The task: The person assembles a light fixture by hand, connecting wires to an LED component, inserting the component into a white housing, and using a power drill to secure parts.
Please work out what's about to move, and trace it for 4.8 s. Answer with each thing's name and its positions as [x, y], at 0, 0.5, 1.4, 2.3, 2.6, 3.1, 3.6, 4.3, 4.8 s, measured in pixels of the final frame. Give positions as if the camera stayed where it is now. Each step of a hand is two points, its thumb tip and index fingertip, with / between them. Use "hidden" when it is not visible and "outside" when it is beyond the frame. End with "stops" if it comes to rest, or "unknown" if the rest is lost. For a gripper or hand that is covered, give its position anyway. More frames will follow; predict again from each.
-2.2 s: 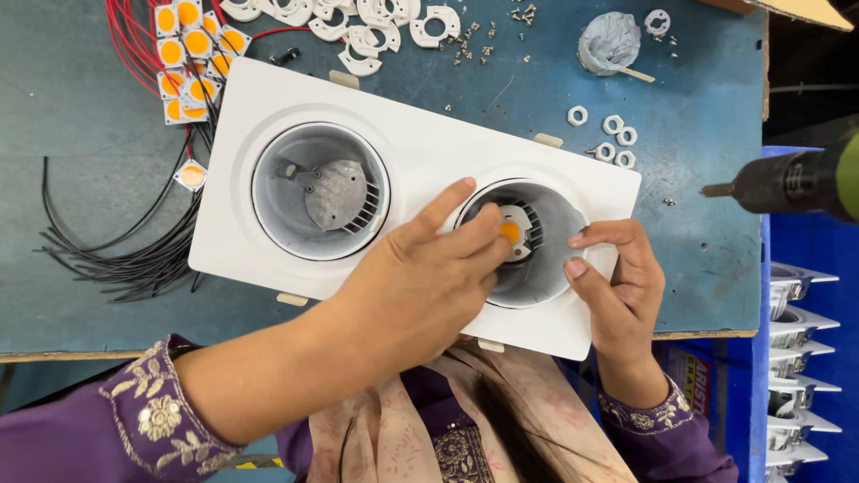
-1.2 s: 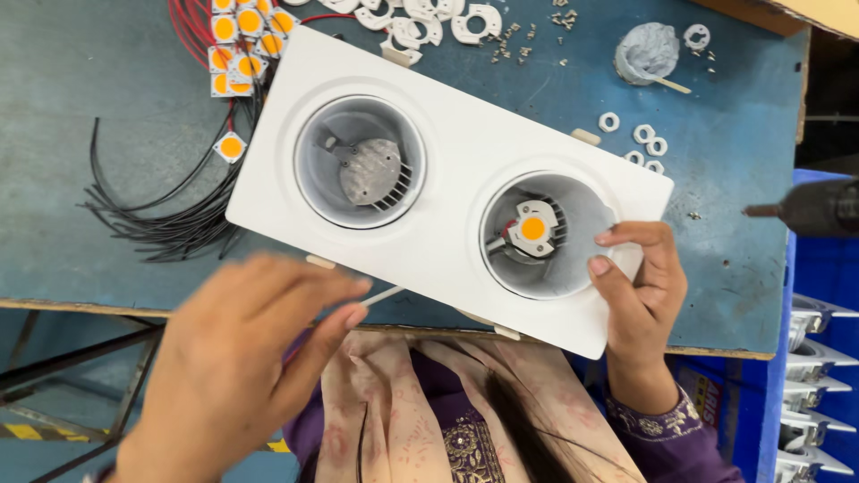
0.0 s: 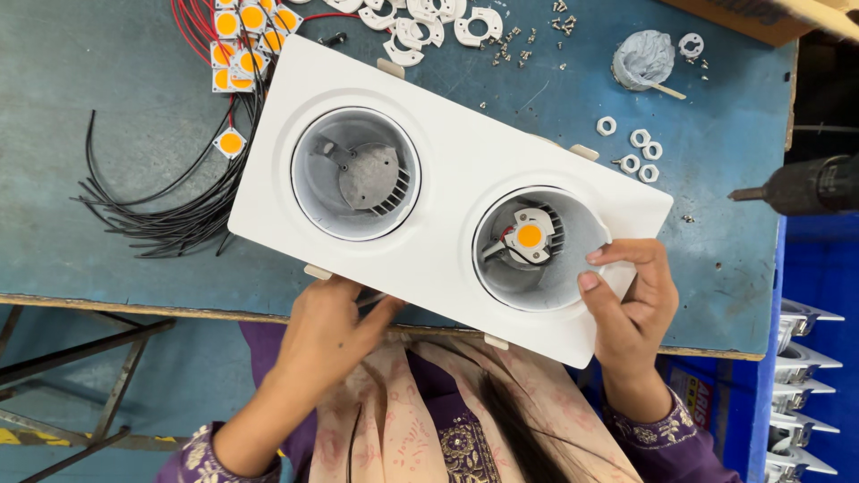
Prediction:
white twin-socket light housing: [450, 201] [450, 201] [450, 198] [450, 195] [450, 199] [458, 194] [482, 185] [451, 193] [441, 198]
left hand: [395, 300]/[382, 281] [393, 299]/[386, 277] [513, 382]/[496, 255] [503, 341]/[519, 259] [502, 299]/[499, 277] [387, 375]/[371, 301] [332, 330]/[330, 300] [242, 303]/[242, 290] [497, 353]/[478, 251]
right hand: [588, 276]/[602, 260] [586, 275]/[598, 264] [584, 273]/[597, 257] [596, 268]/[609, 254] [597, 271]/[611, 259] [612, 266]/[624, 248] [615, 259]/[624, 240] [598, 267]/[612, 249] [592, 269]/[605, 249]

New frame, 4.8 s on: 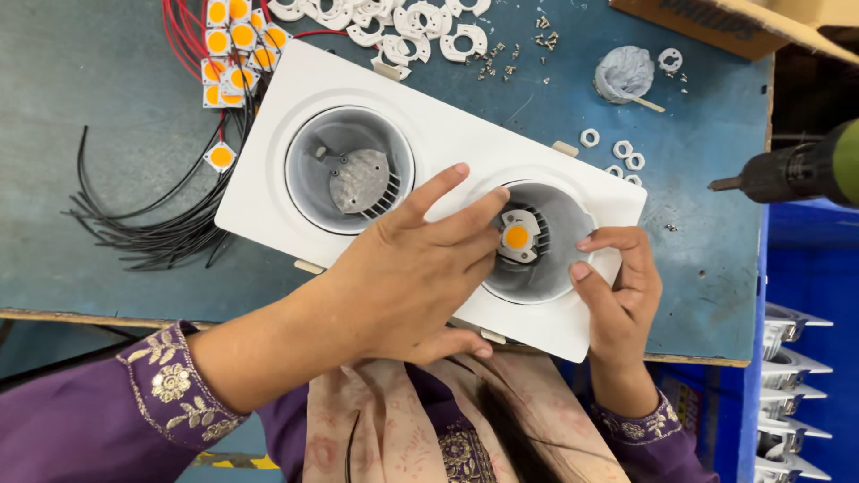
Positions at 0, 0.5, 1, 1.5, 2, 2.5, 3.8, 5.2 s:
left hand: [487, 349]/[467, 250] [468, 301]/[463, 257] [484, 286]/[478, 273] [484, 292]/[485, 266] [493, 262]/[488, 265] [514, 252]/[502, 259] [521, 352]/[476, 249] [356, 335]/[339, 278]

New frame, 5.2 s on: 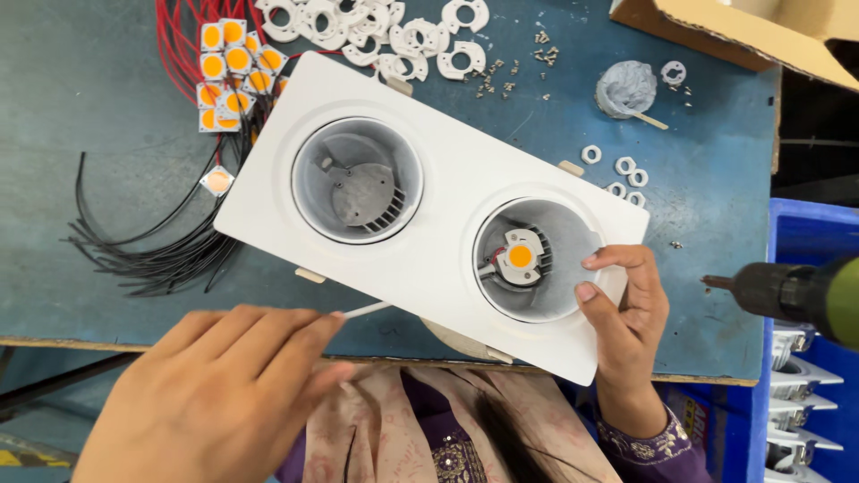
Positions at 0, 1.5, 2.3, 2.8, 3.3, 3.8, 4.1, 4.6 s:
yellow LED module with white holder and wires: [519, 256] [522, 252] [518, 252] [519, 240] [520, 245] [519, 250] [513, 247] [519, 236]
left hand: [351, 370]/[334, 310] [413, 393]/[395, 325] [482, 365]/[471, 284] [505, 383]/[470, 291] [469, 341]/[470, 262] [461, 308]/[460, 271] [460, 303]/[458, 281] [486, 366]/[526, 273]

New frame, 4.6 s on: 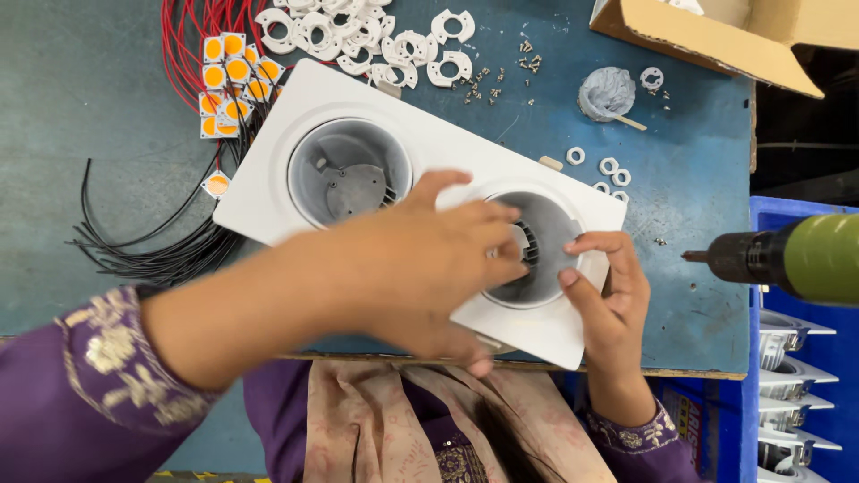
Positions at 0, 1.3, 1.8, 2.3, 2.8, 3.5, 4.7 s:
white twin-socket light housing: [424, 212] [517, 170] [414, 176] [382, 166] [389, 164] [410, 257] [327, 206]
yellow LED module with white holder and wires: [511, 243] [571, 213] [494, 221] [478, 219] [484, 217] [495, 259] [452, 214]
left hand: [479, 358]/[513, 269] [256, 208]/[234, 198] [220, 202]/[201, 196] [167, 168]/[163, 167] [196, 116]/[215, 109] [214, 301]/[217, 253] [159, 218]/[189, 167]
right hand: [565, 276]/[575, 252] [681, 251]/[686, 220] [659, 274]/[664, 261] [678, 239]/[683, 223] [636, 268]/[605, 241] [556, 319]/[573, 259] [673, 227]/[632, 183]

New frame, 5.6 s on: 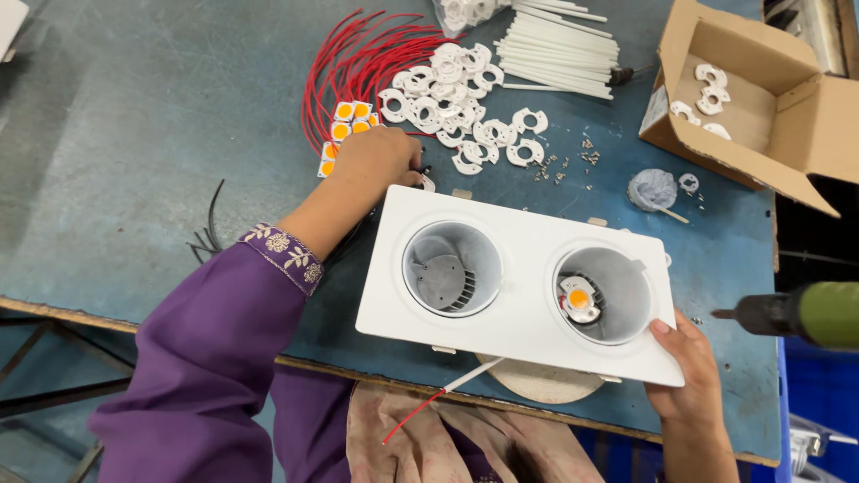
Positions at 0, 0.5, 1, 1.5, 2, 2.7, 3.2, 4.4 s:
small black clip: hidden [423, 163] [496, 214] [574, 274] [583, 281] [574, 271] [582, 267] hidden
left hand: [419, 182]/[411, 164] [420, 171]/[411, 162] [481, 228]/[478, 221] [559, 280]/[556, 266] [567, 286]/[581, 268] [563, 274]/[569, 262] [573, 271]/[572, 259] [557, 305]/[558, 301]
right hand: [660, 325]/[638, 298] [796, 343]/[752, 312] [693, 310]/[716, 264] [583, 288]/[580, 266] [597, 292]/[596, 271] [592, 275]/[590, 261] [588, 273]/[590, 264] unknown

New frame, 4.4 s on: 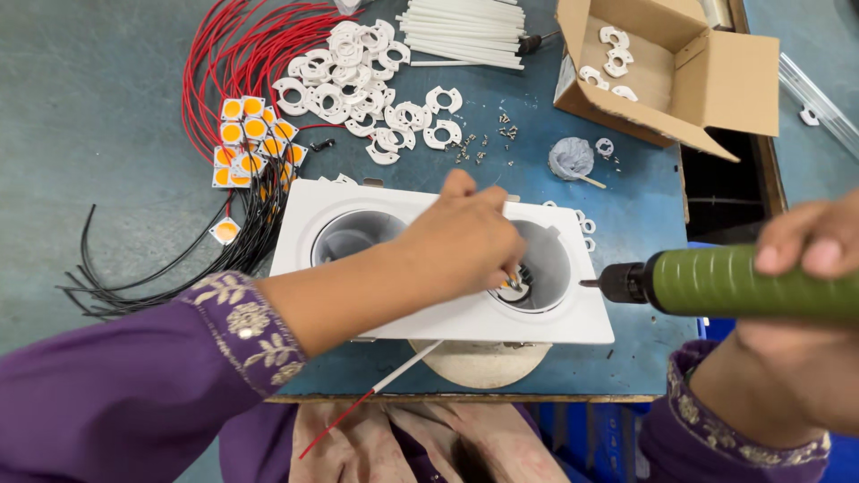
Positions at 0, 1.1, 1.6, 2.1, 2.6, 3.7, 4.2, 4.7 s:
green electric screwdriver: hidden [681, 341] [656, 339] [656, 333] [655, 330] [635, 328] [615, 319] [640, 318]
left hand: [495, 278]/[496, 275] [508, 328]/[500, 336] [511, 328]/[507, 338] [513, 328]/[509, 334] [515, 326]/[509, 333] [520, 322]/[512, 329] [522, 322]/[513, 332] [520, 308]/[511, 310]

